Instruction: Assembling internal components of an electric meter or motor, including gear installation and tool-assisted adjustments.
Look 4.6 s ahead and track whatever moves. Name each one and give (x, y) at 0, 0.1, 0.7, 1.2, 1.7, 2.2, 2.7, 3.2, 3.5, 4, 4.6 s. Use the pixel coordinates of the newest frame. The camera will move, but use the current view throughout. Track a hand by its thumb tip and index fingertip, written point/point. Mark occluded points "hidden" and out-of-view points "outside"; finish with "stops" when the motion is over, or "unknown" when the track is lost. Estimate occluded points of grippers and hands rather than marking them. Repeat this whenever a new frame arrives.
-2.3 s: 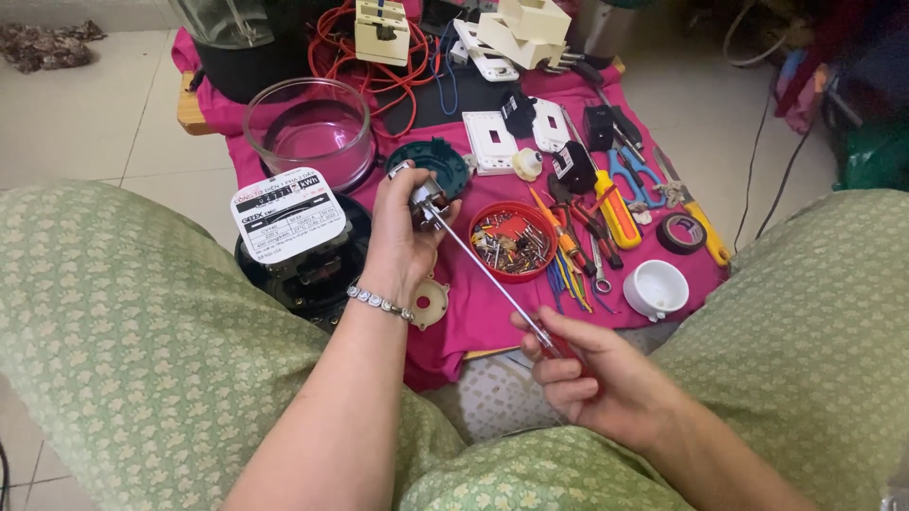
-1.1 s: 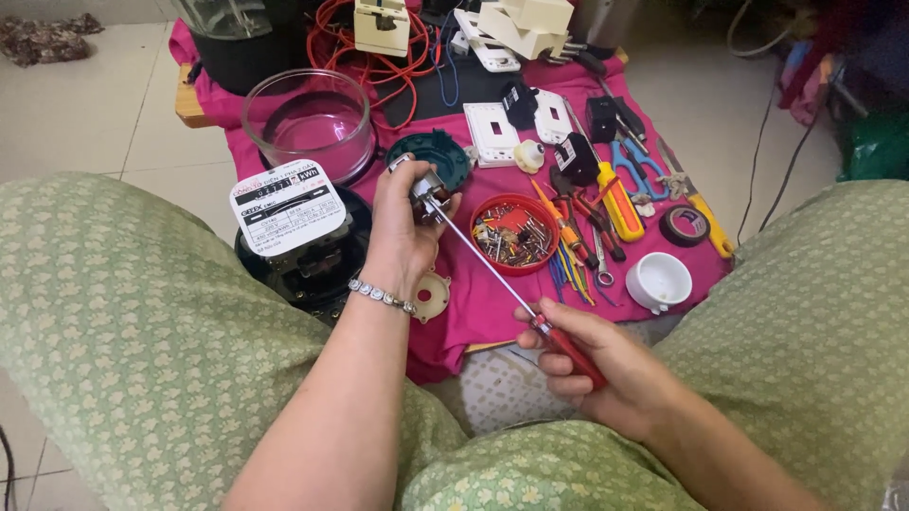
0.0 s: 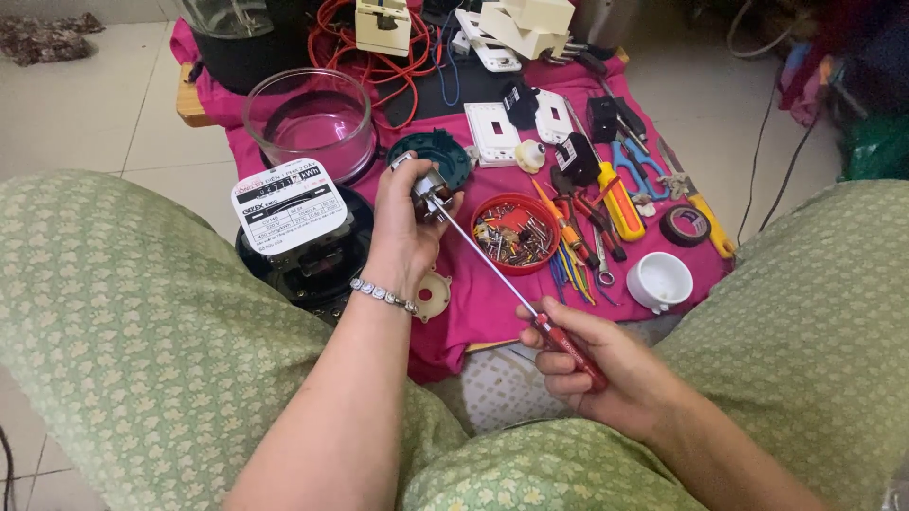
left hand: (420, 164)/(412, 151) (419, 164)/(414, 153) (419, 165)/(412, 151) (418, 168)/(413, 156) (418, 169)/(416, 158) (420, 168)/(420, 160) (419, 167)/(411, 154) (420, 163)/(415, 153) (421, 161)/(421, 155) (379, 137)/(410, 148) (387, 154)/(404, 155)
right hand: (552, 302)/(519, 315) (542, 305)/(529, 313) (534, 320)/(526, 311) (533, 324)/(527, 315) (536, 322)/(522, 315) (539, 310)/(523, 318) (546, 305)/(524, 316) (539, 313)/(529, 317) (548, 302)/(517, 317) (545, 300)/(532, 281) (531, 323)/(520, 316)

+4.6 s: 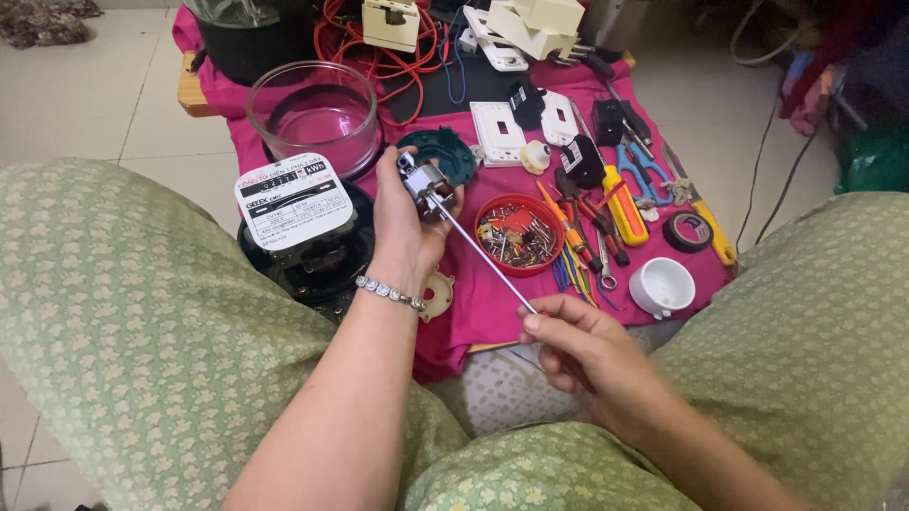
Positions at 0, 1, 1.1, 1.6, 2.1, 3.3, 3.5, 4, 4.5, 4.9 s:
right hand: (534, 323)/(523, 316) (555, 306)/(522, 314) (546, 312)/(529, 308) (552, 314)/(527, 310) (540, 317)/(527, 284) (552, 310)/(505, 301) (551, 312)/(506, 303) (545, 314)/(502, 308) stops

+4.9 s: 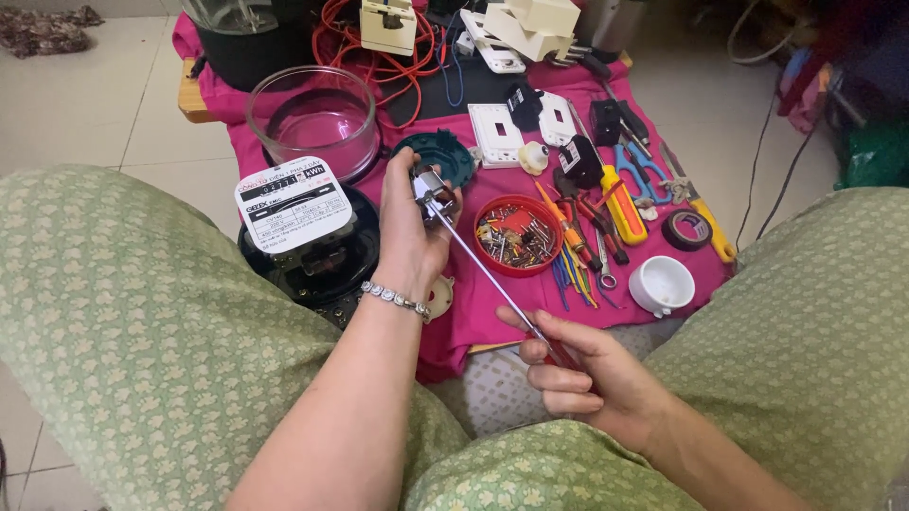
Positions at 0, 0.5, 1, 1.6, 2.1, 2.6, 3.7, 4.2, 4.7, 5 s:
red-handled long screwdriver: (513, 305) (513, 304) (513, 305) (513, 304) (514, 305) (516, 304) (515, 297) (533, 283) stops
left hand: (404, 153)/(413, 154) (405, 154)/(414, 156) (404, 154)/(413, 155) (406, 155)/(415, 157) (406, 156)/(415, 156) (415, 155)/(425, 153) (400, 153)/(421, 151) (398, 149)/(420, 149) (382, 164)/(422, 165) (383, 149)/(424, 172)
right hand: (543, 317)/(498, 313) (543, 316)/(501, 312) (544, 316)/(499, 312) (543, 317)/(500, 313) (541, 318)/(498, 315) (527, 331)/(502, 311) (531, 319)/(494, 312) (543, 306)/(510, 297) stops

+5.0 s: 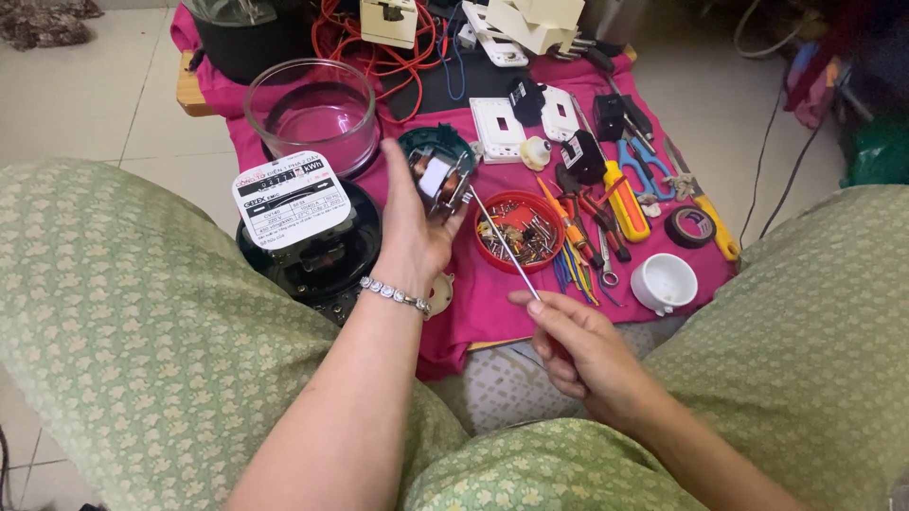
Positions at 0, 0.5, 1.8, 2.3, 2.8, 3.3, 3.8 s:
red-handled long screwdriver: (530, 285) (522, 284) (512, 290) stops
left hand: (382, 143)/(422, 167) (402, 155)/(420, 167) (397, 148)/(430, 165) (418, 152)/(424, 156) (427, 156)/(433, 154) (420, 152)/(423, 151) (428, 154)/(431, 149)
right hand: (536, 307)/(509, 298) (530, 320)/(509, 289) (529, 317)/(513, 290) (536, 306)/(496, 293) (540, 305)/(495, 296) (526, 305)/(490, 313) (525, 317)/(494, 346)

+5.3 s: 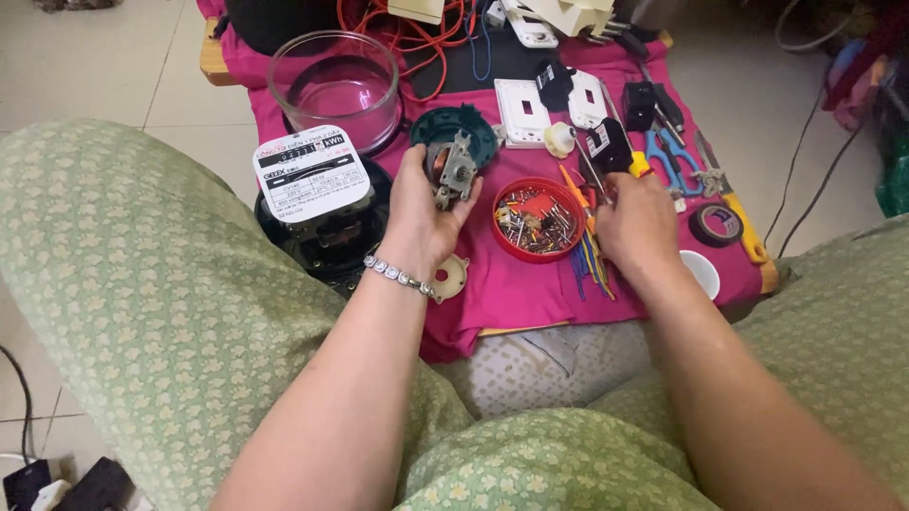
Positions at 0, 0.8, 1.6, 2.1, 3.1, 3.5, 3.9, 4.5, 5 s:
red-handled long screwdriver: (611, 206) (605, 187) stops
small metal electric motor: (452, 169) (505, 175) (530, 158) (445, 133) (429, 142) (430, 141) (435, 143) (473, 181) (495, 226)
cream plastic disc with tabs: (445, 275) (445, 275) (445, 275) (445, 275) (445, 275) (444, 277) (445, 280) (532, 202) (507, 217)
small cream plastic ring cap: hidden hidden hidden (447, 228) (470, 200) stops
left hand: (419, 131)/(434, 150) (503, 150)/(481, 149) (502, 141)/(511, 153) (408, 98)/(453, 109) (390, 106)/(432, 119) (392, 105)/(432, 117) (396, 88)/(414, 127) (450, 127)/(468, 159) (466, 158)/(489, 190)
right hand: (608, 209)/(608, 183) (518, 181)/(514, 186) (514, 187)/(552, 147) (520, 200)/(517, 183) (482, 220)/(478, 210) (459, 273)/(462, 256) (456, 278)/(464, 258) (550, 194)/(555, 186) (524, 209)/(533, 200)

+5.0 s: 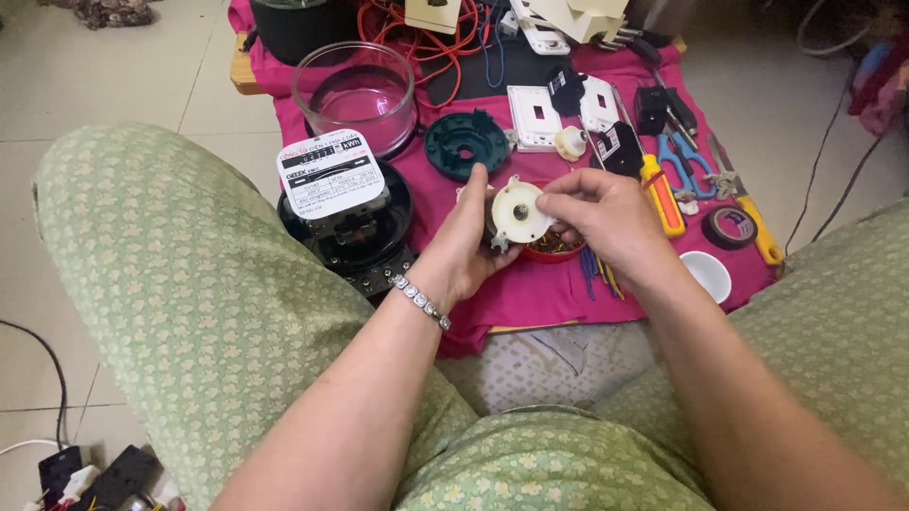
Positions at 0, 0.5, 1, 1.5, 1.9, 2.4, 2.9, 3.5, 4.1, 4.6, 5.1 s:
cream plastic disc with tabs: (520, 212) (524, 207) (520, 210) (495, 209) (499, 226) (503, 219) (495, 207) (497, 216) stops
left hand: (480, 154)/(503, 186) (475, 147)/(508, 187) (480, 138)/(534, 207) (458, 143)/(506, 212) (458, 152)/(509, 227) (469, 168)/(475, 206) (524, 232)/(482, 184) (519, 241)/(489, 190) (528, 247)/(498, 187) (520, 246)/(495, 192) (512, 248)/(494, 191)
right hand: (537, 203)/(546, 195) (542, 199)/(549, 188) (552, 179)/(530, 173) (529, 244)/(530, 176) (496, 273)/(487, 217) (498, 259)/(508, 212) (505, 251)/(506, 207) (502, 255)/(501, 215) (497, 263)/(496, 213) (509, 260)/(500, 210) (564, 219)/(560, 192)

